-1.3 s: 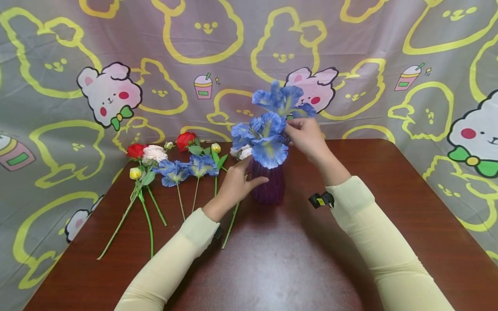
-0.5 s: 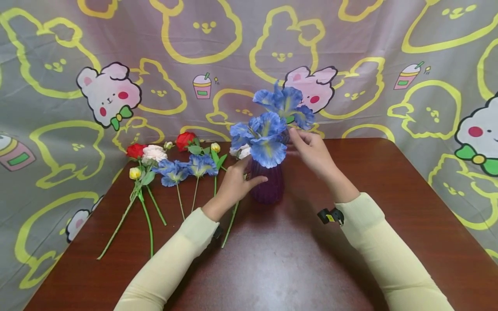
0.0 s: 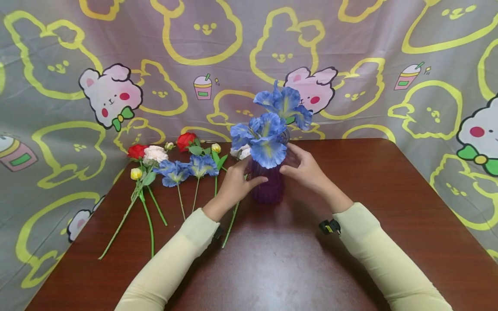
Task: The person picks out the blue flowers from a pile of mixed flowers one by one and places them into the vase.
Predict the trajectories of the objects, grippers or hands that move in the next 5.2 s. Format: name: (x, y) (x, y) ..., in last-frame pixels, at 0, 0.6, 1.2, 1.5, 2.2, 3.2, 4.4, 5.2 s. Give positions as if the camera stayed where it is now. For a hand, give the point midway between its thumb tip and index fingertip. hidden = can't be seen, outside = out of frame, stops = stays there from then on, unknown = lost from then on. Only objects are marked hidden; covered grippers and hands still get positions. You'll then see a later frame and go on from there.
blue iris flower: (174, 175) (174, 175) (174, 175) (174, 175) (174, 175) (174, 175) (173, 173) (167, 157)
left hand: (262, 166) (262, 166) (262, 165) (262, 166) (236, 164) (184, 211) (179, 211) (178, 197)
right hand: (283, 153) (270, 158) stops

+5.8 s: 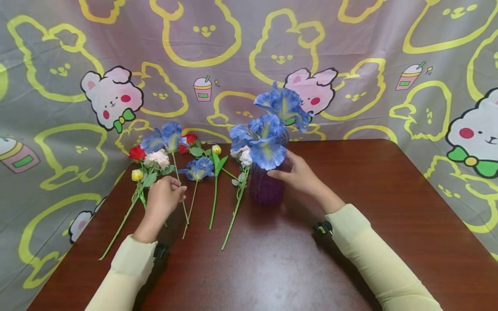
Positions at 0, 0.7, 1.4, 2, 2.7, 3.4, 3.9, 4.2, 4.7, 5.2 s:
blue iris flower: (170, 143) (181, 131) (191, 119) (230, 122) (281, 138) (292, 138) (297, 134) (311, 127) (333, 118) (353, 112)
left hand: (181, 187) (196, 179) (209, 173) (237, 177) (267, 188) (275, 190) (275, 187) (267, 183) (259, 172) (261, 165)
right hand: (270, 159) (269, 161) (275, 164) (274, 177) (271, 168) (277, 165) (281, 162) (289, 155) (306, 148) (320, 136)

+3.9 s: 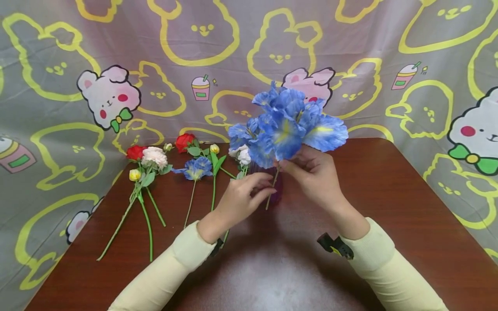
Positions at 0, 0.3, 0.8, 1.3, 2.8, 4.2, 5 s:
blue iris flower: (296, 132) (309, 125) (331, 116) (351, 110) (425, 95) (349, 102) (316, 98)
left hand: (274, 185) (266, 182) (258, 171) (260, 164) stops
right hand: (280, 160) (288, 154) (304, 147) (318, 134) (363, 103) (316, 119) (295, 119)

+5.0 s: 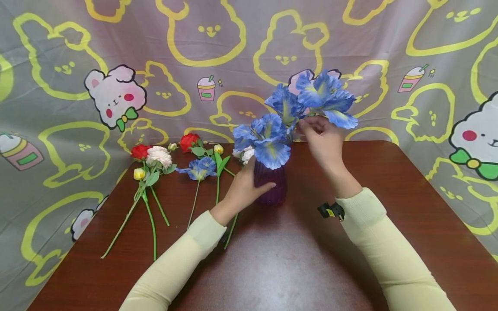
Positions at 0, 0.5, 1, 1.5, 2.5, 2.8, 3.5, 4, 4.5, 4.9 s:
blue iris flower: (323, 99) (308, 96) (304, 99) (306, 106) (306, 119) stops
right hand: (301, 121) (291, 120) (289, 124) (290, 127) (295, 136) (288, 149) (274, 155) stops

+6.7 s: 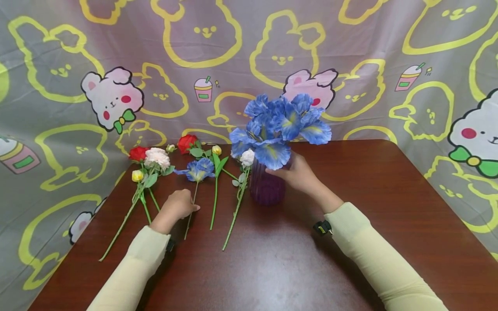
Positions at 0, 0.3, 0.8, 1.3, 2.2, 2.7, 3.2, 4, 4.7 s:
blue iris flower: (199, 171) (199, 171) (197, 169) (194, 160) (203, 132) (210, 124) (233, 134) (277, 155) (283, 153)
left hand: (194, 210) (192, 210) (192, 208) (191, 202) (208, 177) (220, 171) (236, 175) (260, 188) (261, 193)
right hand: (268, 159) (268, 159) (269, 159) (268, 159) (271, 161) (279, 172) (267, 178) (292, 181) (288, 180)

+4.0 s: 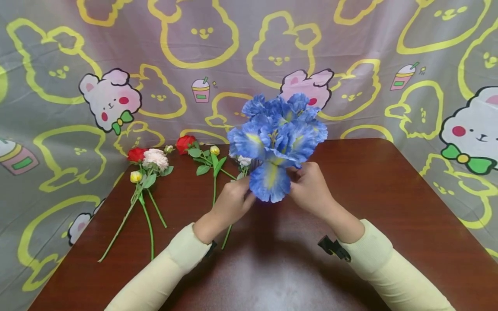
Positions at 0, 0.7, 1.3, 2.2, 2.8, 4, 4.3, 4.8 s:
blue iris flower: (274, 154) (280, 151) (287, 147) (321, 134) (353, 126) (389, 118) (361, 119) (326, 125)
left hand: (258, 187) (259, 192) (271, 188) (256, 172) (260, 168) stops
right hand: (289, 179) (285, 178) (285, 170) (307, 153) (323, 138) (340, 122) (322, 125) (302, 131)

